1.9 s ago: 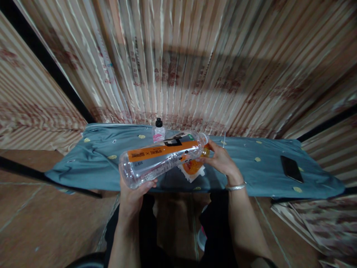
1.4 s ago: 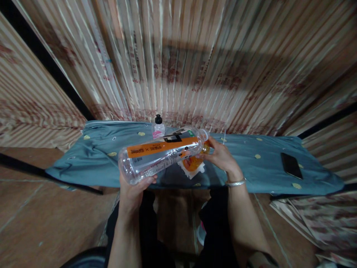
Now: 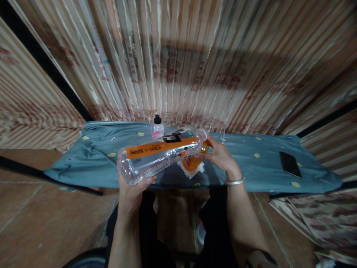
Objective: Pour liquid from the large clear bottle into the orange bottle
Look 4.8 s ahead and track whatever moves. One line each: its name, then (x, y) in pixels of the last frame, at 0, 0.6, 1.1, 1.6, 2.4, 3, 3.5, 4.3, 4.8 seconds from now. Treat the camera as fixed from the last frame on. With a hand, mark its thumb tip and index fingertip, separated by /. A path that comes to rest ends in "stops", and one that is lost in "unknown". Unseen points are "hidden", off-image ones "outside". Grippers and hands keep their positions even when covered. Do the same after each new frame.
left hand: (154, 176)/(134, 153) (155, 176)/(136, 157) stops

